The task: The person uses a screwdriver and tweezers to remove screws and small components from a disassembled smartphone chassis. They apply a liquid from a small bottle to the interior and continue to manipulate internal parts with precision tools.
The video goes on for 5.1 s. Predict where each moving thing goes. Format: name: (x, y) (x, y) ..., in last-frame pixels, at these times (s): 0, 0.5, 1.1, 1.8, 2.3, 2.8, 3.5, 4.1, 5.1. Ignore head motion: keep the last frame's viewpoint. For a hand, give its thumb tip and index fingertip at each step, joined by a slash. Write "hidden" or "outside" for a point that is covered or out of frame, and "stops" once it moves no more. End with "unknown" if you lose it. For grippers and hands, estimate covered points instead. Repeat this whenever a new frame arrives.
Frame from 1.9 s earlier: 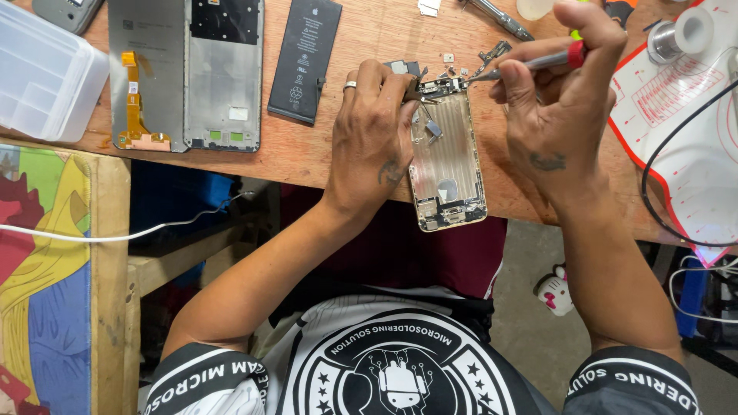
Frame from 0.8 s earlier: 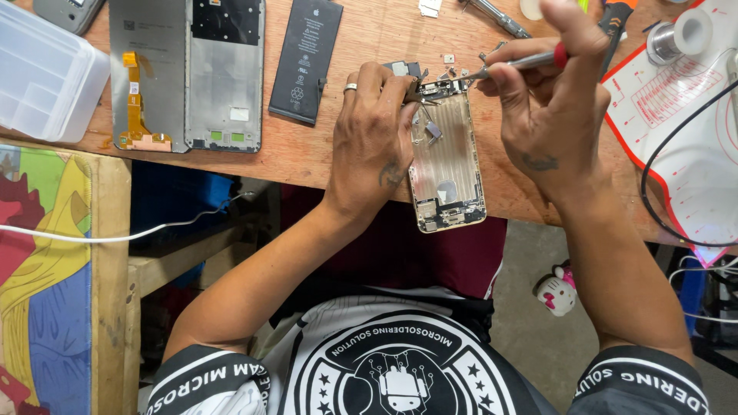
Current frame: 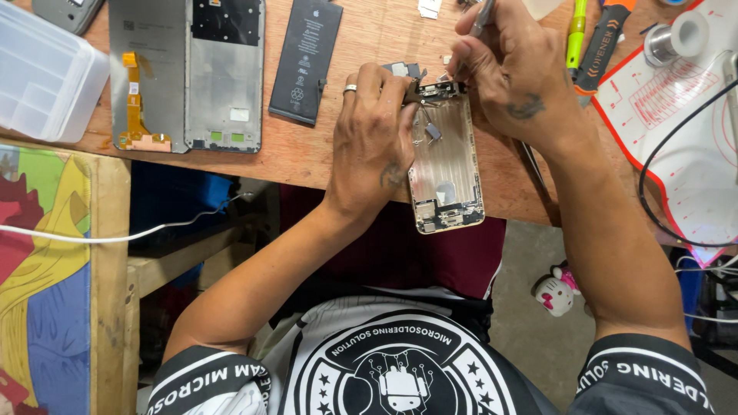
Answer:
silver precision screwdriver with red cap: (481, 21) (525, 50) (515, 91) (477, 20) (535, 65) (563, 73) (554, 89) (554, 89) (560, 82)
metal tweezers: (530, 164) (530, 164) (530, 164) (530, 164) (530, 164) (530, 164) (533, 141) (579, 102) (524, 142)
left hand: (411, 104)/(409, 85) (411, 108)/(416, 81) (444, 128)/(422, 86) (440, 130)/(421, 83) (466, 174)/(423, 81) (468, 181)/(424, 81) (472, 186)/(431, 87) (471, 186)/(432, 87) (474, 184)/(425, 115)
right hand: (464, 38)/(472, 30) (478, 67)/(496, 59) (472, 85)/(487, 80) (463, 44)/(478, 36) (486, 74)/(495, 67) (556, 110)/(571, 88) (529, 158)/(556, 155) (539, 103)/(543, 87) (562, 92)/(580, 83)

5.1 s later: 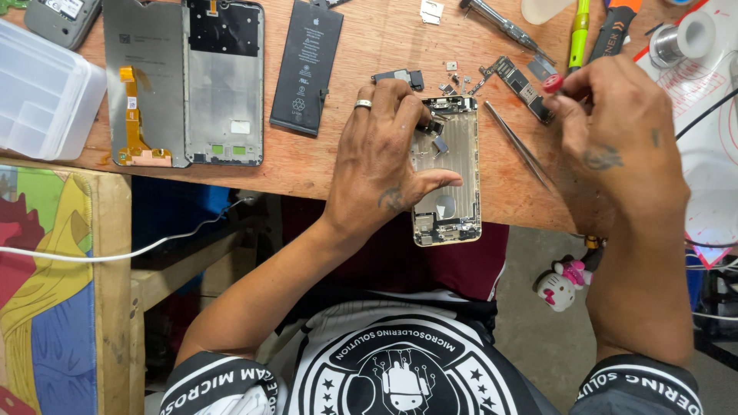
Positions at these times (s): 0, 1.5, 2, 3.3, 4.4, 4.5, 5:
silver precision screwdriver with red cap: (556, 90) (489, 72) (481, 72) (521, 52) (541, 49) (554, 46) (569, 107)
left hand: (471, 194)/(420, 124) (466, 192)/(417, 121) (466, 192)/(419, 120) (471, 191)/(419, 122) (434, 57)/(439, 64) (431, 61)/(429, 73) (405, 128)/(417, 123)
right hand: (558, 96)/(576, 87) (461, 76)/(494, 35) (464, 84)/(492, 17) (503, 56)/outside (520, 55)/(591, 3) (534, 57)/(594, 13) (567, 111)/(604, 105)

